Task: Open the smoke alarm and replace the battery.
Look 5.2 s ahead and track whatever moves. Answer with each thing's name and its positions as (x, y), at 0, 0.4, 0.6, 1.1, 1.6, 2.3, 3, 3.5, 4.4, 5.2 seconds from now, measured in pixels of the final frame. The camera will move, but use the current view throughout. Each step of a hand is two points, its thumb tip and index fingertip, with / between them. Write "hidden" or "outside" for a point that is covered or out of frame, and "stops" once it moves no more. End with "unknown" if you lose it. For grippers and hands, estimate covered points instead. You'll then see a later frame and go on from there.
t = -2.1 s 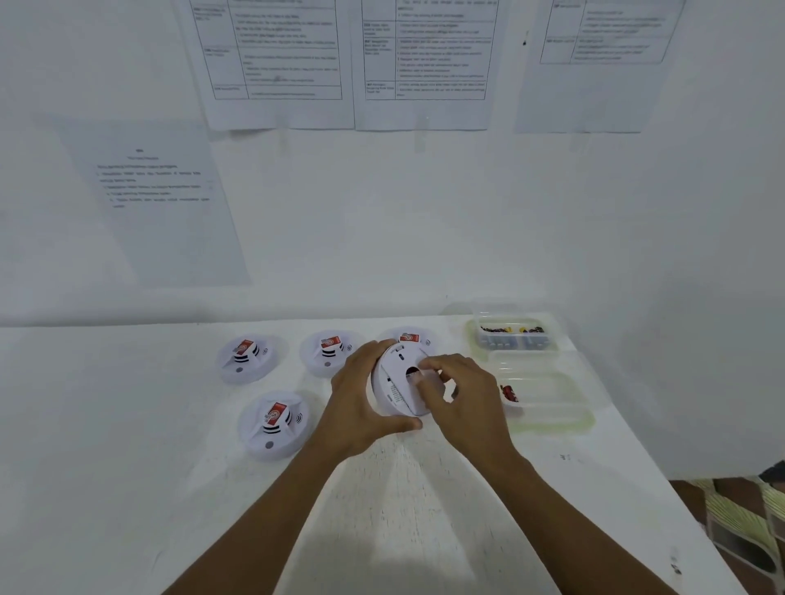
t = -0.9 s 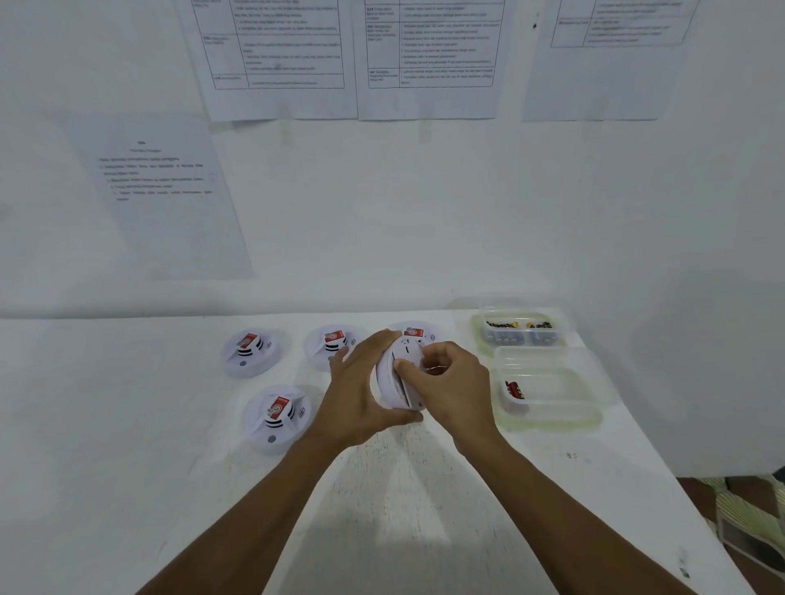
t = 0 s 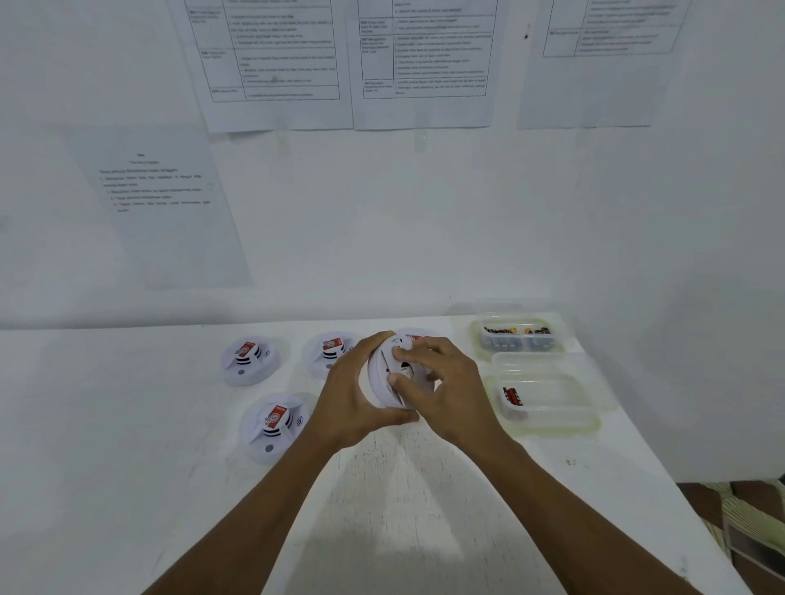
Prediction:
white round smoke alarm: (392, 372) (394, 380) (395, 369) (400, 378) (402, 375) (422, 380) (423, 372) (428, 375) (412, 378) (412, 392)
left hand: (414, 401)/(398, 348) (429, 409)/(400, 347) (430, 402)/(398, 339) (429, 410)/(401, 356) (433, 405)/(408, 336) (422, 416)/(411, 340) (421, 409)/(405, 337) (416, 382)/(411, 342) (400, 385)/(396, 352) (399, 394)/(396, 365)
right hand: (391, 374)/(394, 351) (396, 378)/(400, 360) (391, 364)/(402, 341) (398, 363)/(419, 336) (388, 367)/(414, 332) (446, 355)/(429, 339) (447, 365)/(439, 348) (428, 397)/(442, 357) (410, 398)/(425, 359) (430, 392)/(426, 371)

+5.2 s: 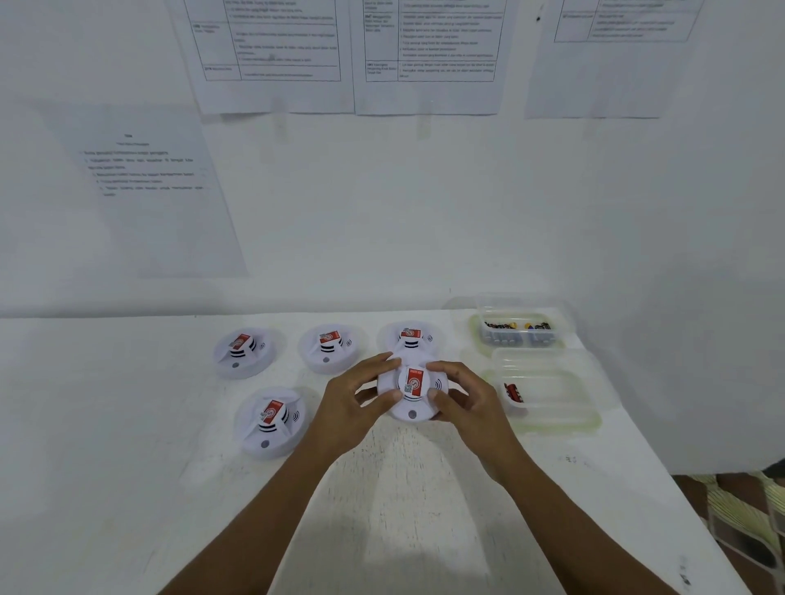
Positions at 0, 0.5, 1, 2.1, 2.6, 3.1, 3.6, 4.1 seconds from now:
white round smoke alarm: (412, 388) (409, 399) (408, 403) stops
left hand: (399, 390)/(396, 360) (395, 406)/(393, 375) (395, 409)/(394, 380) stops
right hand: (431, 388)/(427, 367) (422, 407)/(421, 381) (425, 412)/(424, 383) stops

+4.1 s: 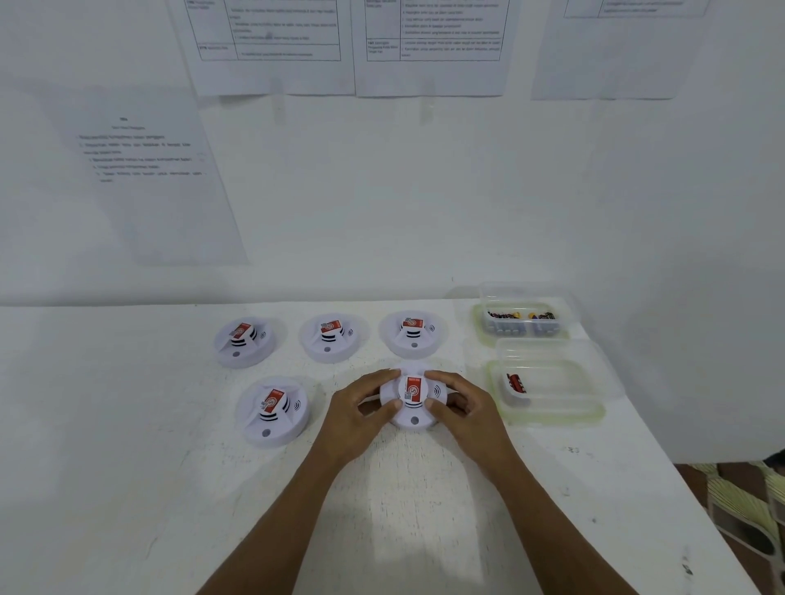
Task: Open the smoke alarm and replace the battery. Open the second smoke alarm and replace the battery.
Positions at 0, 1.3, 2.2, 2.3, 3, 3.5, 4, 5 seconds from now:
white round smoke alarm: (272, 410) (271, 409) (297, 383) (299, 383) (297, 396) (284, 397) (254, 403) (251, 408)
white alarm mounting plate: hidden hidden (294, 383) (297, 382) (297, 394) (282, 396) (272, 372) (299, 416)
left hand: (399, 400)/(397, 370) (274, 445)/(252, 378) (293, 419)/(279, 344) (304, 429)/(283, 344) (299, 442)/(293, 357) (281, 443)/(284, 356) (253, 447)/(252, 362) (238, 455)/(249, 374)
right hand: (429, 401)/(428, 374) (331, 450)/(325, 418) (332, 379)/(342, 347) (335, 380)/(343, 350) (305, 407)/(312, 362) (269, 429)/(286, 355) (293, 393)/(290, 373) (276, 393)/(281, 363)

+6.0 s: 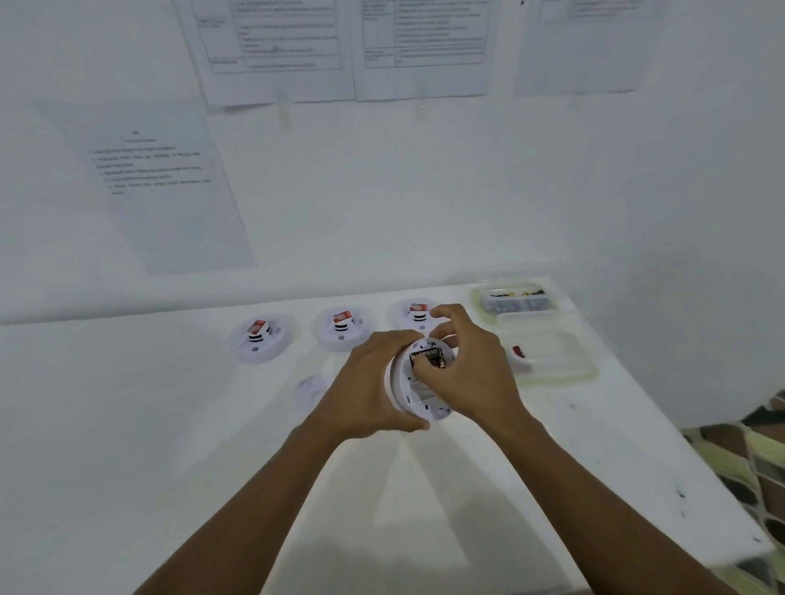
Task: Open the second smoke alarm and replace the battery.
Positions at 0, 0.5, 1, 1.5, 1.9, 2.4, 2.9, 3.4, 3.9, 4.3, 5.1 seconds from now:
white round smoke alarm: (421, 379) (512, 367) (509, 350) (506, 338) (498, 333) (492, 326) (487, 324) (489, 323) (491, 316) (488, 300) (490, 295)
black AA battery: (427, 353) (518, 344) (518, 327) (505, 319) (542, 339) (532, 350) stops
black AA battery: (284, 381) (284, 381) (284, 381) (284, 381) (284, 381) (284, 381) (481, 316) (540, 315) (543, 348) stops
left hand: (437, 421)/(430, 342) (534, 402)/(511, 327) (517, 386)/(503, 313) (537, 374)/(499, 311) (510, 371)/(490, 303) (502, 364)/(486, 295) (501, 356)/(479, 292) (504, 357)/(477, 293) (503, 350)/(481, 289) (501, 333)/(480, 275) (505, 324)/(480, 271)
right hand: (416, 357)/(428, 312) (512, 346)/(533, 314) (507, 333)/(526, 307) (505, 322)/(501, 314) (536, 327)/(539, 326) (523, 307)/(519, 308) (506, 306)/(502, 313) (539, 303)/(544, 301) (537, 332)/(538, 336) (518, 285)/(513, 282) (513, 262)/(519, 259)

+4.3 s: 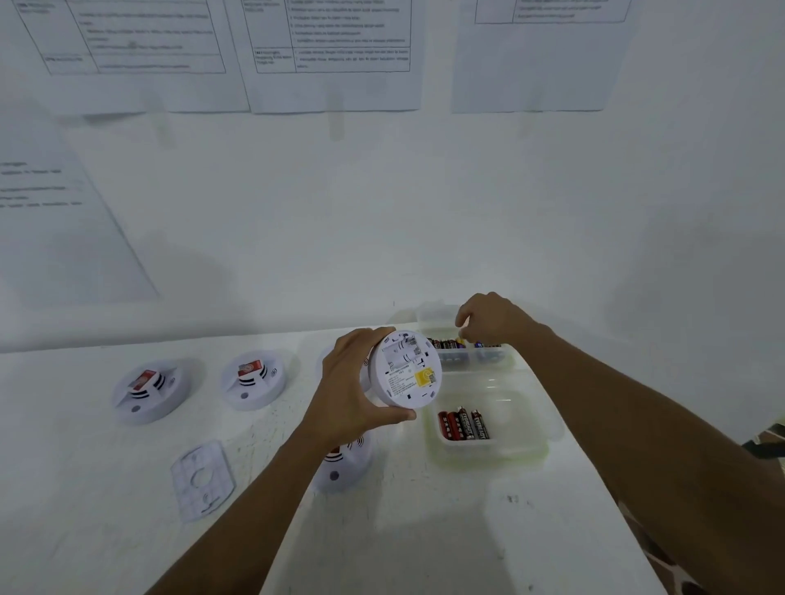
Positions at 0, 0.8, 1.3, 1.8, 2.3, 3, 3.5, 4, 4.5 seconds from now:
white round smoke alarm: (405, 369) (411, 361) (411, 369) (403, 362) (392, 354) (391, 354) (404, 385) (384, 422) (256, 440)
blue and yellow AA battery: hidden (438, 326) (414, 357) (406, 351) (395, 353) stops
blue and yellow AA battery: hidden hidden hidden hidden (477, 340) (448, 323) (408, 365) (383, 397) (253, 412)
left hand: (418, 412)/(397, 336) (426, 400)/(402, 328) (433, 402)/(406, 336) (423, 397)/(394, 323) (405, 393)/(381, 315) (405, 393)/(384, 319) (426, 430)/(406, 347) (405, 471)/(375, 372) (271, 490)/(252, 387)
right hand: (463, 333)/(459, 328) (443, 318)/(450, 315) (429, 345)/(432, 348) (418, 361)/(412, 345) (476, 330)/(472, 323) (449, 318)/(445, 314) (416, 371)/(412, 362) (374, 399)/(400, 363) (298, 404)/(306, 398)

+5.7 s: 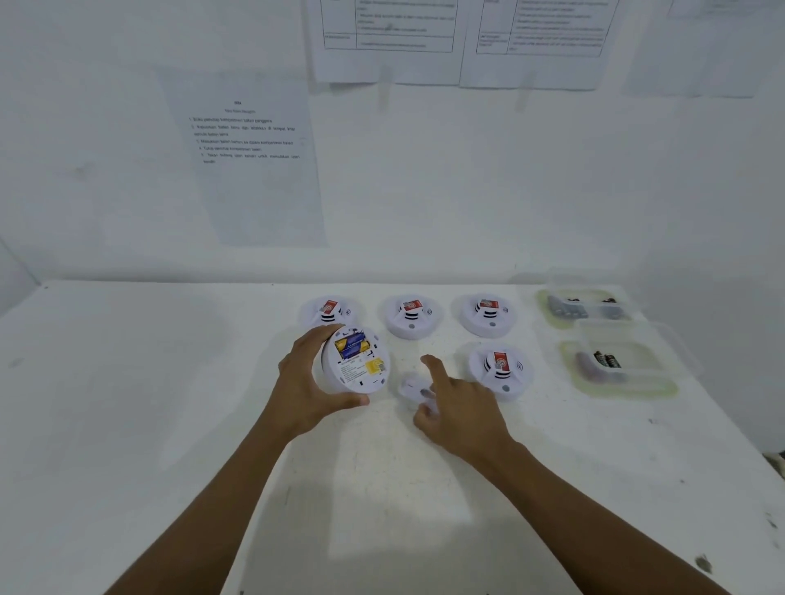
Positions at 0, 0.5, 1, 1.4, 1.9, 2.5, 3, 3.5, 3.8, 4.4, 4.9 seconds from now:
white round smoke alarm: (355, 361) (424, 364) (456, 360) (454, 351) (448, 342) (457, 336) (493, 344) (456, 352) (436, 352) (433, 345) (436, 343)
white alarm mounting plate: (418, 391) (446, 356) (460, 354) (456, 348) (454, 339) hidden hidden hidden hidden hidden hidden
left hand: (370, 399)/(342, 328) (442, 404)/(412, 330) (470, 397)/(444, 328) (471, 389)/(440, 317) (471, 368)/(432, 310) (485, 364)/(456, 282) (495, 383)/(471, 307) (470, 381)/(444, 319) (448, 389)/(424, 319) (434, 378)/(414, 318) (426, 353)/(417, 314)
right hand: (420, 404)/(424, 359) (462, 349)/(482, 308) (457, 366)/(459, 343) (455, 361)/(458, 337) (445, 331)/(463, 315) (466, 326)/(483, 296) (523, 345)/(511, 329) (478, 353)/(470, 328) (460, 344)/(447, 326) (434, 363)/(445, 323) (436, 361)/(449, 322)

